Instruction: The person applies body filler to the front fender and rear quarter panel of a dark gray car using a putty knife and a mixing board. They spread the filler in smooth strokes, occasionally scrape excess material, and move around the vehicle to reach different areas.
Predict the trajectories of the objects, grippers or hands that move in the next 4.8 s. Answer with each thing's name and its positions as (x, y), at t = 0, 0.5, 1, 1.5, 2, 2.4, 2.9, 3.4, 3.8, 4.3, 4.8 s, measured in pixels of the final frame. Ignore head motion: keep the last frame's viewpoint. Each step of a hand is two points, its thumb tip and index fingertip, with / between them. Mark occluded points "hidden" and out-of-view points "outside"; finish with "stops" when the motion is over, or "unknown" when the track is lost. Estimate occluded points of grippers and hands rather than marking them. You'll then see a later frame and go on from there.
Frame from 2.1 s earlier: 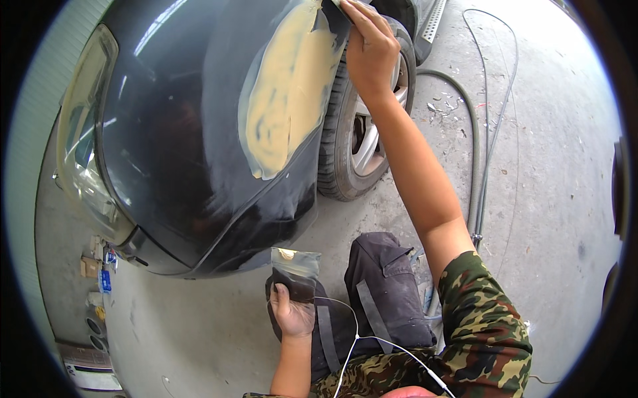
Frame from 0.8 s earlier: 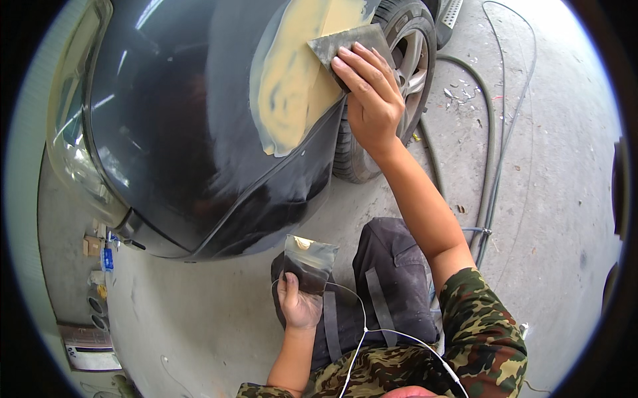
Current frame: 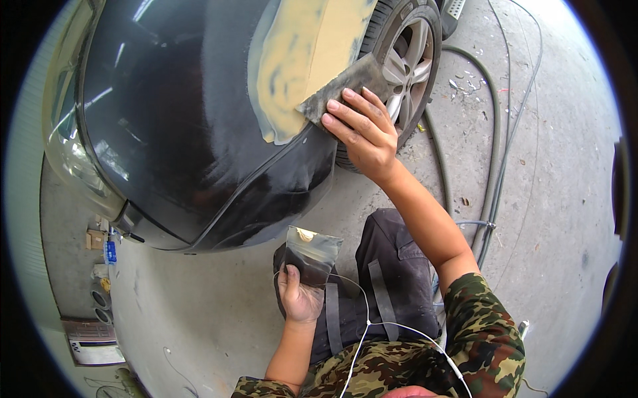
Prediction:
metal putty spreader: (343, 92) (352, 103) (410, 118) (397, 185) (424, 97) outside outside (440, 4) (394, 192) (425, 200) (425, 213)
metal mixing board with filler: (311, 257) (315, 255) (336, 222) (351, 201) (347, 205) (336, 225) (337, 227) (350, 225) (360, 210) (331, 232) (335, 235)
left hand: (289, 266)/(297, 247) (293, 264)/(303, 245) (307, 234)/(316, 213) (320, 211)/(332, 193) (312, 218)/(325, 204) (307, 236)/(317, 217) (311, 237)/(318, 216) (324, 237)/(331, 217) (331, 218)/(341, 201) (314, 241)/(319, 219) (321, 243)/(325, 222)
right hand: (335, 125)/(327, 118) (349, 144)/(340, 134) (425, 141)/(424, 114) (415, 205)/(407, 176) (443, 118)/(430, 97) outside outside (455, 29)/(445, 8) (425, 207)/(411, 193) (437, 198)/(430, 193) (434, 211)/(429, 214)

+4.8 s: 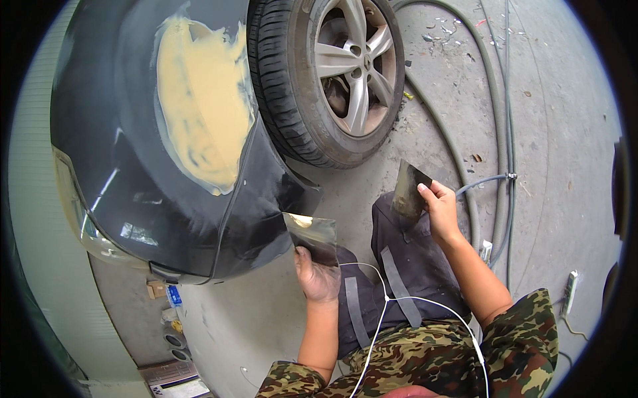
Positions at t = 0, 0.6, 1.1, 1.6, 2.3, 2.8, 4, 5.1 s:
metal putty spreader: (411, 189) (394, 175) (282, 106) (294, 98) (305, 248) (306, 258) (291, 256) (282, 236)
metal mixing board with filler: (312, 239) (316, 244) (310, 253) (312, 257) (299, 254) (160, 322) (124, 301) (106, 289)
left hand: (298, 250)/(302, 229) (302, 256)/(306, 238) (297, 264)/(301, 243) (299, 269)/(301, 252) (280, 264)/(290, 248) (144, 320)/(158, 311) (115, 298)/(122, 292) (99, 289)/(106, 277)
right hand: (420, 185)/(417, 189) (403, 178)/(397, 168) (308, 126)/(294, 109) (323, 124)/(309, 107) (330, 260)/(306, 247) (324, 247)/(319, 254) (308, 256)/(305, 253) (291, 230)/(297, 225)

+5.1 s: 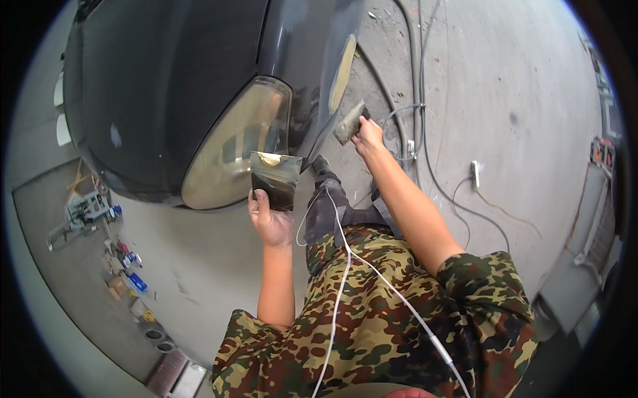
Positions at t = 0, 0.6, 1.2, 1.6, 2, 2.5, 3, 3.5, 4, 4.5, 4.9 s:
metal putty spreader: (350, 122) (351, 122) (464, 147) (494, 165) (497, 135) (512, 83) (502, 32) outside outside hidden hidden
metal mixing board with filler: (274, 180) (275, 180) (406, 154) (477, 128) (490, 80) (496, 17) outside hidden hidden hidden hidden
left hand: (258, 190)/(264, 171) (249, 186)/(259, 172) (388, 152)/(394, 148) (463, 120)/(464, 119) (477, 71)/(477, 73) (479, 5)/(484, 8) outside unknown
right hand: (361, 116)/(358, 115) (359, 113)/(355, 113) (476, 161)/(472, 147) (504, 167)/(498, 162) (509, 134)/(505, 130) (522, 82)/(517, 77) (512, 28)/(505, 26) outside unknown

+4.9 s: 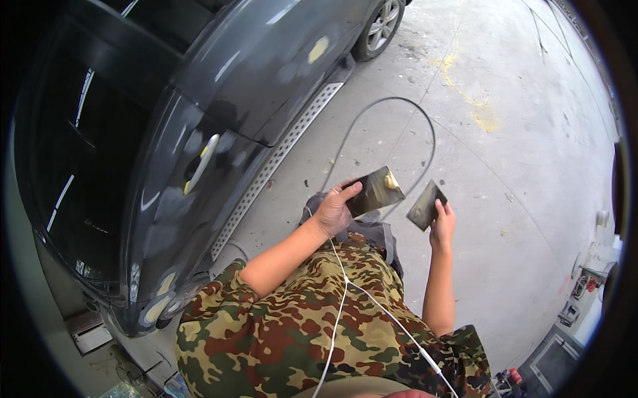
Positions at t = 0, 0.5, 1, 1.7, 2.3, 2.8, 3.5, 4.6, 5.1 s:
metal putty spreader: (427, 205) (477, 174) (492, 85) (489, 13) (496, 17) (500, 20) outside outside outside
metal mixing board with filler: (374, 192) (456, 83) (480, 25) outside outside outside outside outside outside
left hand: (359, 185)/(370, 180) (446, 75)/(454, 76) (471, 18)/(477, 22) outside outside outside outside outside outside
right hand: (439, 201)/(436, 194) (480, 168)/(481, 172) (489, 214)/(486, 215) (489, 10)/(488, 9) (526, 82)/(526, 86) (498, 15)/(499, 18) outside outside outside

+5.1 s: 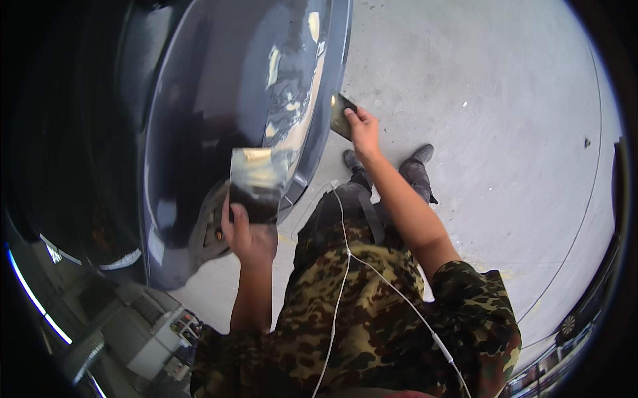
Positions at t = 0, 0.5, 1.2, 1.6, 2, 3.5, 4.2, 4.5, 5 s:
metal putty spreader: (343, 115) (321, 94) (324, 96) (305, 118) (318, 128) (361, 135) (340, 137) (345, 144) (312, 98)
metal mixing board with filler: (256, 185) (261, 200) (273, 200) (271, 199) (279, 195) (328, 156) (329, 151) (302, 151) (288, 184)
left hand: (230, 207)/(239, 177) (236, 212)/(245, 194) (246, 208)/(258, 193) (245, 208)/(256, 192) (255, 202)/(264, 185) (307, 152)/(321, 144) (321, 158)/(322, 146) (288, 163)/(286, 152) (271, 199)/(272, 186)
right hand: (346, 110)/(341, 107) (326, 102)/(325, 93) (328, 105)/(327, 96) (306, 133)/(307, 123) (323, 139)/(324, 130) (373, 146)/(366, 135) (354, 157)/(348, 143) (353, 151)/(351, 142) (322, 111)/(320, 103)

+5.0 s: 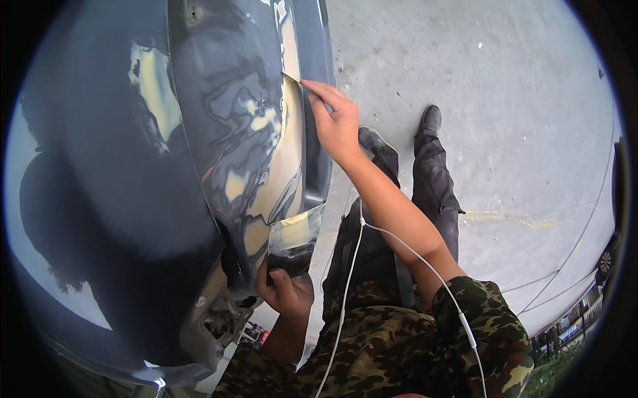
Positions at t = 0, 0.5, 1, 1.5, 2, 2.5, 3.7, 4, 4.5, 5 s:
metal putty spreader: (292, 80) (297, 133) (291, 82) (295, 141) (289, 67) (293, 137) (291, 79) (296, 122) (291, 169) (341, 100)
metal mixing board with filler: (293, 240) (296, 241) (293, 242) (294, 236) (290, 236) (291, 236) (293, 238) (293, 237) (307, 230) (312, 204)
left hand: (272, 277)/(269, 246) (272, 274)/(263, 251) (274, 275)/(265, 255) (275, 267)/(266, 246) (280, 276)/(271, 259) (265, 272)/(258, 246) (285, 274)/(267, 251) (269, 274)/(259, 246) (279, 266)/(270, 233) (278, 223)/(285, 193)
right hand: (315, 96)/(307, 84) (311, 153)/(304, 138) (309, 103)/(301, 88) (301, 166)/(295, 148) (310, 89)/(302, 73) (300, 163)/(292, 143) (310, 101)/(302, 87) (306, 146)/(300, 128) (312, 188)/(307, 170) (350, 105)/(345, 91)

